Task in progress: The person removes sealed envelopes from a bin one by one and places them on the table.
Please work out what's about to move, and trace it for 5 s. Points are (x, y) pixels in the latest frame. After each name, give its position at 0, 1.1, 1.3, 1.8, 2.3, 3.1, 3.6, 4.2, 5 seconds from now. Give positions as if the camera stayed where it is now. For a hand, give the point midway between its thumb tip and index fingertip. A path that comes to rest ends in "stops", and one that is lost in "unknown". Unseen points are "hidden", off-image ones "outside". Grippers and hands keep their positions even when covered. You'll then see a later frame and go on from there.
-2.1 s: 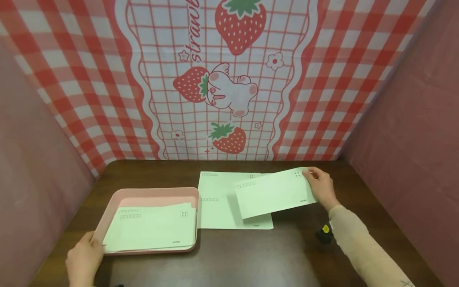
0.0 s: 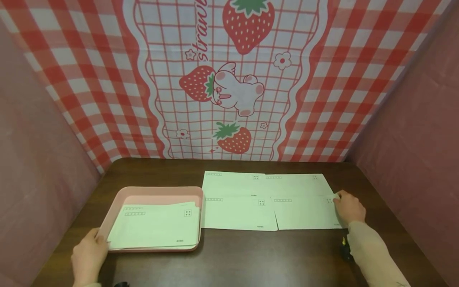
white envelope: (157, 226) (157, 226) (157, 226) (157, 226) (157, 226) (157, 226) (156, 225) (151, 225) (168, 194)

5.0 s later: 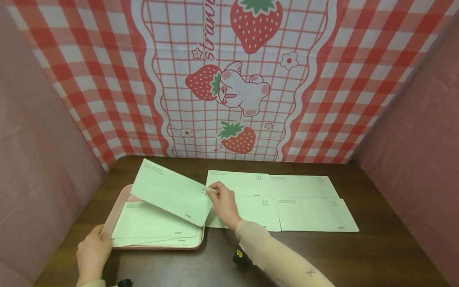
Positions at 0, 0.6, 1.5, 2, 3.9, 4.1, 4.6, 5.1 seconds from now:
white envelope: (173, 193) (222, 174) (262, 230) (249, 247) (234, 253) stops
right hand: (212, 188) (261, 179) (296, 216) (281, 227) (209, 209) (195, 212) (184, 214) (186, 217)

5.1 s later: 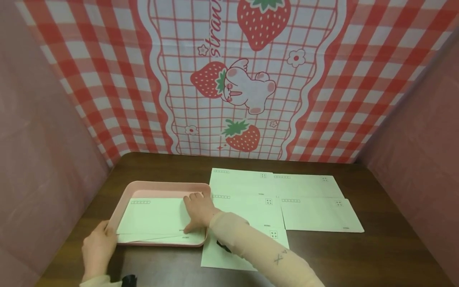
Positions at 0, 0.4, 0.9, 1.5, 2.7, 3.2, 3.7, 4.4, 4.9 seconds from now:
white envelope: (160, 215) (161, 214) (159, 213) (162, 213) (275, 209) (326, 237) (331, 245) stops
right hand: (190, 215) (191, 216) (190, 214) (195, 203) (303, 192) (347, 216) (351, 223) (352, 225) unknown

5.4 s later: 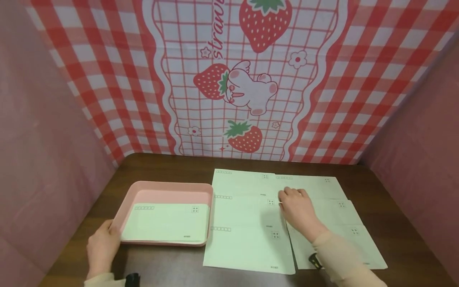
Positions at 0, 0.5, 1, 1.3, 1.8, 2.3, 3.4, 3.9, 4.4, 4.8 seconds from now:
white envelope: (166, 222) (166, 222) (166, 221) (166, 220) (162, 220) (200, 183) (247, 279) stops
right hand: (285, 201) (212, 203) (198, 218) (197, 217) (198, 204) (240, 182) (287, 274) (289, 277) (261, 245) (211, 210)

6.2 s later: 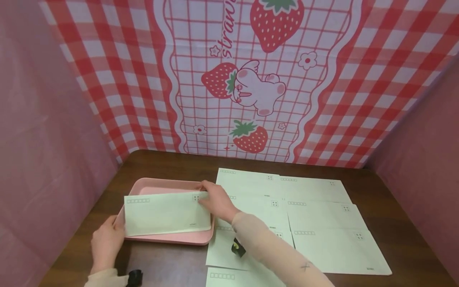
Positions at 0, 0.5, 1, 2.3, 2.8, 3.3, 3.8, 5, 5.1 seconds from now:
white envelope: (168, 213) (199, 193) (248, 217) (351, 279) stops
right hand: (202, 193) (231, 176) (284, 191) (387, 265) (383, 273) (364, 254) (259, 219) (198, 209) (198, 209)

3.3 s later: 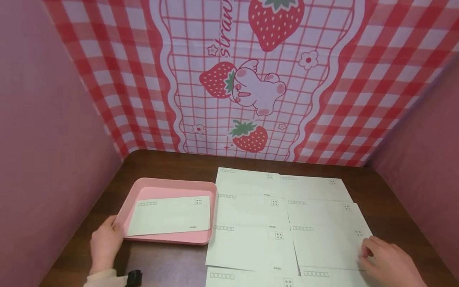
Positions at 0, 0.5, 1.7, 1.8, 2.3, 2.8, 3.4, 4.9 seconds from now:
white envelope: (171, 215) (171, 215) (169, 215) (169, 215) (170, 212) (184, 192) (282, 163) hidden
right hand: (363, 257) (257, 221) (196, 209) (197, 209) (199, 199) (221, 188) (315, 173) unknown

